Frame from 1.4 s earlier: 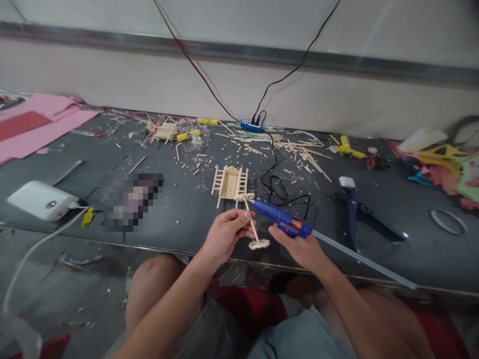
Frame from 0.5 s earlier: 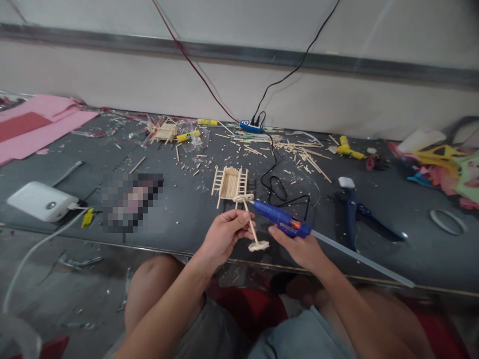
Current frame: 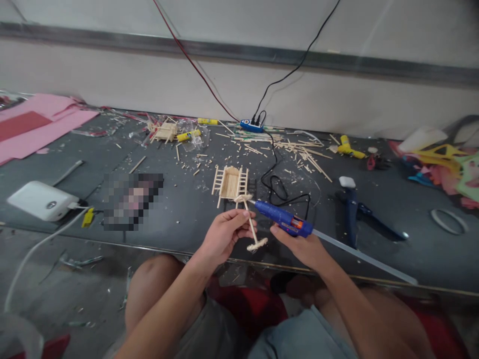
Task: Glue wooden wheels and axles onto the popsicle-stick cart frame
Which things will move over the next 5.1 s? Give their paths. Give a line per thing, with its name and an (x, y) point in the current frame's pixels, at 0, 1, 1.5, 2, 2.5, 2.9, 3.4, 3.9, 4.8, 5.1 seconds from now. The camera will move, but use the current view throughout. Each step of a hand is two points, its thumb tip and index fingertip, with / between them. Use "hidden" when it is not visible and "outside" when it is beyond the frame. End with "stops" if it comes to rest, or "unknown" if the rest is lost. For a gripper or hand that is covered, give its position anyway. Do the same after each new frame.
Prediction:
blue hot glue gun: (284, 218) (282, 219) (283, 219) (283, 219) (283, 219) (300, 213) (310, 209) (296, 209) (303, 208) (306, 213)
wooden axle with two wheels: (251, 221) (251, 222) (251, 222) (251, 222) (251, 222) (244, 218) (241, 212) (262, 231) (277, 246) (275, 245)
left hand: (250, 213)/(255, 217) (251, 213)/(257, 218) (251, 214)/(256, 218) (250, 213)/(256, 218) (251, 213)/(257, 218) (242, 210)/(250, 212) (238, 206)/(242, 206) (263, 235)/(271, 233) (272, 244)/(281, 242) (277, 240)/(273, 237)
right hand: (273, 226)/(274, 228) (273, 227)/(276, 232) (274, 226)/(276, 228) (275, 226)/(278, 229) (275, 227)/(274, 230) (289, 225)/(290, 226) (298, 219)/(295, 224) (277, 221)/(281, 216) (283, 218)/(285, 216) (285, 220)/(286, 218)

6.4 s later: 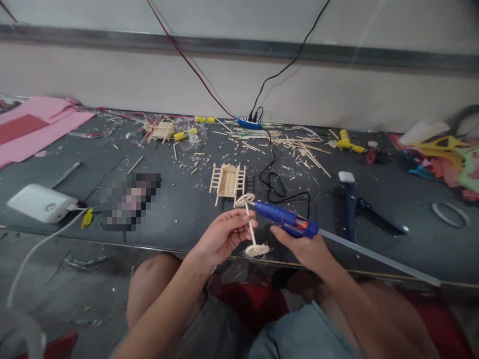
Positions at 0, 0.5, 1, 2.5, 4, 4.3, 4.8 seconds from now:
blue hot glue gun: (287, 219) (288, 220) (288, 219) (291, 220) (303, 205) (300, 192) (295, 187)
wooden axle with two wheels: (251, 224) (251, 226) (250, 226) (250, 224) (245, 218) (246, 215) (238, 212)
left hand: (250, 217)/(255, 215) (250, 218)/(255, 215) (249, 218)/(255, 216) (251, 217)/(253, 216) (248, 211)/(247, 215) (247, 209)/(248, 210) (238, 203)/(239, 206)
right hand: (275, 228)/(281, 232) (276, 227)/(281, 231) (277, 227)/(284, 232) (277, 227)/(284, 233) (289, 213)/(289, 218) (296, 197)/(290, 201) (292, 192)/(289, 194)

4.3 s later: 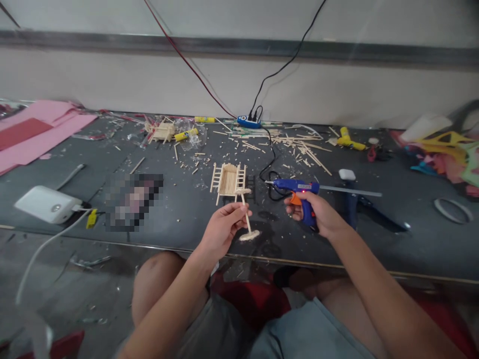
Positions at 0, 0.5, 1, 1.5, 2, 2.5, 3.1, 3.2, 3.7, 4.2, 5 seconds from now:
blue hot glue gun: (299, 190) (295, 185) (274, 165) stops
wooden axle with two wheels: (246, 213) (238, 211) (242, 210) (252, 214) (266, 219) (273, 223) (282, 217) (283, 215) (288, 215) (289, 210) (284, 215)
left hand: (247, 207)/(248, 208) (238, 202)/(239, 204) (244, 203)/(245, 205) (254, 210)/(253, 210) (270, 221)/(268, 217) (273, 224)/(274, 221) (261, 217)/(262, 215) (248, 211)/(252, 208) (225, 201)/(232, 189) (220, 194)/(230, 189) (241, 196)/(232, 176)
right hand: (296, 195)/(290, 199) (292, 190)/(289, 192) (276, 164)/(272, 170) (287, 177)/(285, 178) (271, 218)/(266, 212) (275, 218)/(269, 212) (285, 209)/(282, 209) (285, 208)/(283, 208) (288, 207)/(288, 204) (291, 204)/(289, 201) (284, 209)/(285, 208)

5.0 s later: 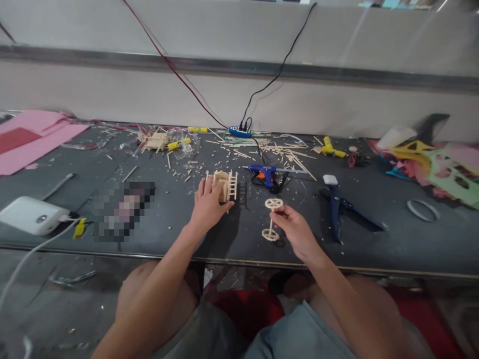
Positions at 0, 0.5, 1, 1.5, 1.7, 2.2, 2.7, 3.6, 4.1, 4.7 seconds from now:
wooden axle with two wheels: (272, 219) (272, 219) (272, 219) (272, 219) (273, 219) (277, 215) (277, 208) (274, 203) (271, 202) (214, 200)
wooden stick cart frame: (222, 185) (220, 186) (219, 189) (220, 188) (220, 188) (224, 178) (248, 185) (262, 194) (258, 192) (203, 193)
left hand: (232, 202)/(224, 183) (231, 212)/(221, 201) (227, 213)/(217, 206) (219, 208)/(212, 204) (220, 204)/(214, 203) (221, 192)/(221, 188) (240, 200)/(245, 198) (259, 217)/(257, 207) (259, 219)/(257, 207) (208, 218)/(206, 205)
right hand: (271, 213)/(273, 212) (272, 213)/(273, 212) (271, 213)/(273, 212) (272, 212)/(273, 212) (273, 212)/(273, 211) (278, 209)/(278, 207) (276, 209)/(277, 204) (273, 206)/(274, 201) (271, 207)/(273, 200) (214, 206)/(218, 199)

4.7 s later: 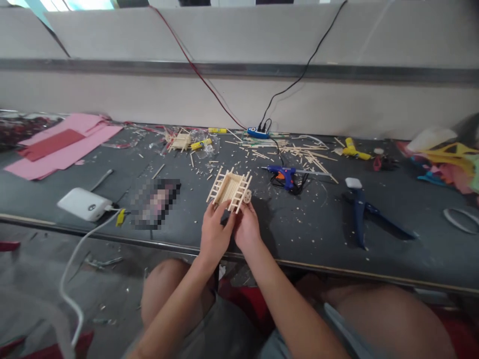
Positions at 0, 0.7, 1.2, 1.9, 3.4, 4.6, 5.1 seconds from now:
wooden axle with two wheels: (239, 196) (228, 201) (230, 201) (233, 187) (227, 197) (232, 189) (236, 173)
wooden stick cart frame: (230, 189) (221, 196) (225, 195) (229, 183) (221, 194) (227, 186) (232, 169)
left hand: (233, 213)/(231, 201) (224, 217)/(224, 207) (227, 215)/(225, 204) (232, 201)/(230, 192) (226, 215)/(223, 204) (232, 206)/(229, 196) (239, 185)/(235, 177)
right hand: (239, 202)/(242, 196) (228, 214)/(228, 205) (273, 228)/(274, 225) (305, 224)/(304, 222) stops

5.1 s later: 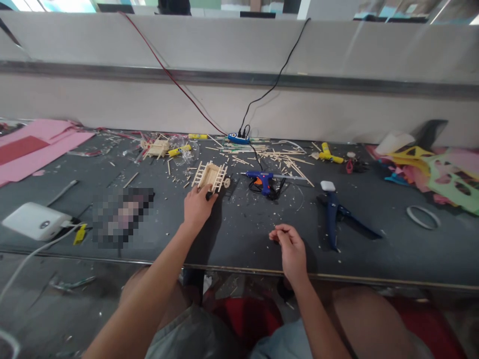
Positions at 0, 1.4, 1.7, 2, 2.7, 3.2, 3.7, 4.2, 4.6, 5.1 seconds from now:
wooden axle with two wheels: (214, 182) (206, 165) stops
wooden stick cart frame: (210, 177) (203, 161) stops
short wooden stick piece: hidden hidden hidden hidden hidden hidden (194, 189) (232, 201) (246, 217) (248, 220)
left hand: (216, 194)/(212, 186) (206, 172)/(204, 168) (210, 169)/(206, 165) (207, 174)/(197, 163) (230, 216)/(234, 203) (192, 191)/(196, 190) (190, 190)/(193, 189) (226, 203)/(229, 205) (244, 217)/(248, 218) (247, 221)/(248, 222)
right hand: (279, 230)/(277, 228) (278, 230)/(275, 229) (278, 228)/(276, 228) (279, 229)/(277, 228) (278, 235)/(276, 233) (277, 235)/(273, 235) (265, 239)/(262, 238) (251, 223)/(250, 214) (249, 216)/(249, 215) (251, 221)/(249, 222)

